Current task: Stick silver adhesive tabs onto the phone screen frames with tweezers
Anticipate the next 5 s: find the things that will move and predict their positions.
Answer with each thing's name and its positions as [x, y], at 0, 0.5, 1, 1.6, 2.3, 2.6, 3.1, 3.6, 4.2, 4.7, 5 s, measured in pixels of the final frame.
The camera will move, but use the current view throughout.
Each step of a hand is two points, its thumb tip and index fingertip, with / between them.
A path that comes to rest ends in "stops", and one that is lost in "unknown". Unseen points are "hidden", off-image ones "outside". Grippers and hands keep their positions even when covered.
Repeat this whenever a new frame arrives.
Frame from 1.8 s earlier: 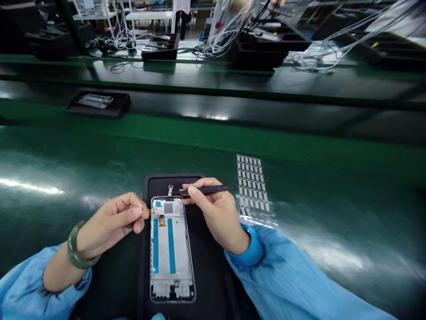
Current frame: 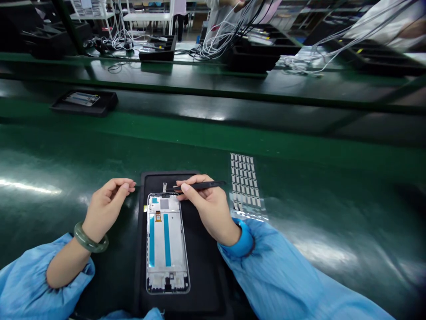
black tweezers: [200, 185] [194, 187] [188, 191] [190, 193] [188, 192] [188, 192] [185, 193] [193, 187] [183, 197] [182, 199] [176, 200]
small silver adhesive tab: [165, 187] [161, 191] [159, 197] [160, 197] [160, 197] [160, 197] [160, 195] hidden hidden hidden hidden
left hand: [131, 184]/[133, 182] [145, 204]/[151, 194] [148, 213]/[155, 206] [148, 215]/[156, 205] [148, 216]/[156, 205] [149, 216]/[157, 205] [159, 215]/[162, 200] stops
right hand: [183, 184]/[186, 184] [177, 188]/[180, 185] [173, 192]/[174, 191] [174, 195]/[176, 192] [173, 193]/[175, 191] [174, 193]/[176, 191] [171, 195]/[171, 192] [176, 186]/[177, 185] [169, 195]/[169, 192] [168, 197]/[168, 193] [167, 196]/[162, 196]

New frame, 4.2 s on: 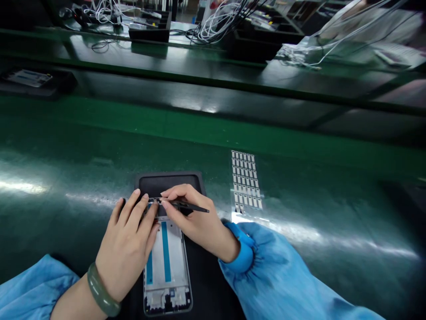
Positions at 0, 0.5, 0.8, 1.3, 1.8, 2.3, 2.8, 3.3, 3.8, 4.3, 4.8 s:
black tweezers: [184, 205] [182, 208] [176, 210] [188, 190] [181, 196] [179, 199] [178, 200] [176, 191] [177, 197] [175, 191] [174, 192]
right hand: [168, 203]/[167, 200] [167, 205]/[166, 202] [165, 205]/[160, 205] [168, 191]/[172, 189] [165, 199]/[166, 195] [163, 200]/[163, 197] [162, 199]/[162, 197] [162, 194]/[161, 191] [163, 198]/[161, 197] [163, 193]/[163, 192] [162, 195]/[160, 193]

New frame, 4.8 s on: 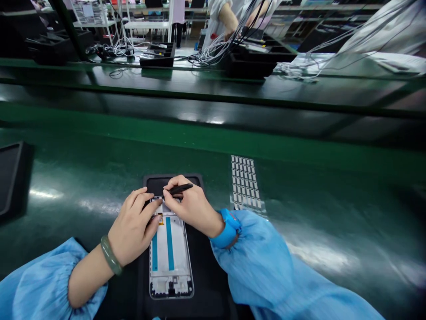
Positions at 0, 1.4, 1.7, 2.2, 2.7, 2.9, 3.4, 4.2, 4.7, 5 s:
black tweezers: [177, 189] [176, 202] [174, 206] [170, 189] [195, 169] [202, 165] [210, 188] [213, 159] [165, 227] [166, 216]
black foam tray: [182, 249] [182, 249] [182, 249] [182, 249] [182, 249] [182, 249] [175, 242] [198, 115] stops
phone screen frame with blue strips: [171, 246] [171, 246] [171, 246] [171, 246] [171, 246] [171, 246] [164, 240] [191, 109] stops
left hand: [156, 215]/[162, 202] [156, 215]/[161, 203] [155, 215]/[161, 205] [157, 215]/[162, 205] [153, 205]/[162, 201] [151, 203]/[158, 196] [142, 196]/[147, 180] [136, 191]/[140, 183] [140, 196]/[145, 187] [144, 194]/[148, 183]
right hand: [167, 192]/[165, 191] [164, 201]/[162, 202] [163, 203]/[160, 203] [160, 196]/[159, 192] [182, 168]/[185, 169] [198, 167]/[190, 167] [206, 195]/[197, 189] [212, 157]/[210, 147] [174, 217]/[162, 196] [172, 202]/[161, 191]

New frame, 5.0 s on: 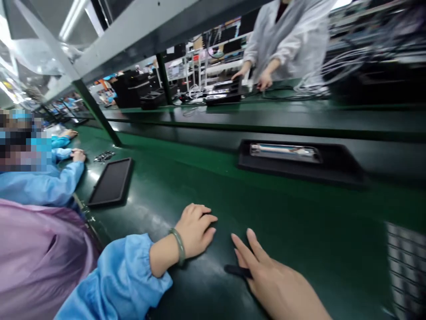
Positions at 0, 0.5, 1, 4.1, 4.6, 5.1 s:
black tweezers: [240, 272] [243, 258] [241, 256] [246, 257] [246, 261] [283, 270]
phone screen frame with blue strips: hidden outside outside hidden [154, 233] outside
left hand: [213, 230]/[218, 220] [214, 225]/[217, 218] [211, 222]/[216, 219] unknown
right hand: [250, 257]/[233, 236] [250, 252]/[225, 231] [249, 252]/[225, 231] [250, 248]/[227, 233] [239, 249]/[225, 235] [246, 259]/[235, 253]

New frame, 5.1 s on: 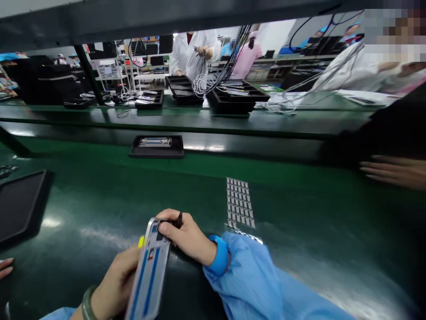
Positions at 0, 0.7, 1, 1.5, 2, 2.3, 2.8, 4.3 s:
black tweezers: [178, 221] [169, 228] [169, 228] [167, 235] [168, 239] [166, 242] [164, 238] [163, 238]
phone screen frame with blue strips: [149, 269] [144, 280] [143, 282] [140, 284] [139, 287] [139, 287] [138, 289] [137, 289]
right hand: [155, 225]/[152, 225] [154, 230]/[148, 233] [150, 231]/[141, 224] [144, 244]/[141, 231] [147, 235]/[134, 221] [147, 248]/[133, 223] [145, 246]/[134, 229] [141, 251]/[135, 236]

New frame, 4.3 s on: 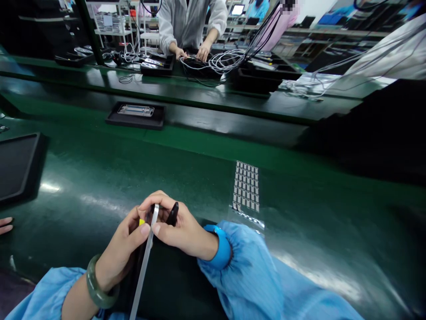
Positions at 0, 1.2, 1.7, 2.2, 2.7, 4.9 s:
black tweezers: [172, 216] [174, 197] [173, 195] [173, 195] [173, 195] [218, 212]
phone screen frame with blue strips: [144, 262] outside outside outside hidden hidden
clear sheet of silver adhesive tabs: [246, 188] [246, 188] [246, 188] [246, 188] [246, 188] [225, 182]
left hand: [149, 225]/[153, 220] outside/[25, 184] outside/[10, 188] outside/[7, 174] [51, 179]/[56, 178] [107, 194]/[109, 184]
right hand: [149, 228]/[142, 211] [153, 193]/[149, 194] [151, 194]/[147, 197] [151, 196]/[149, 198] [152, 194]/[149, 197] [214, 218]/[211, 202]

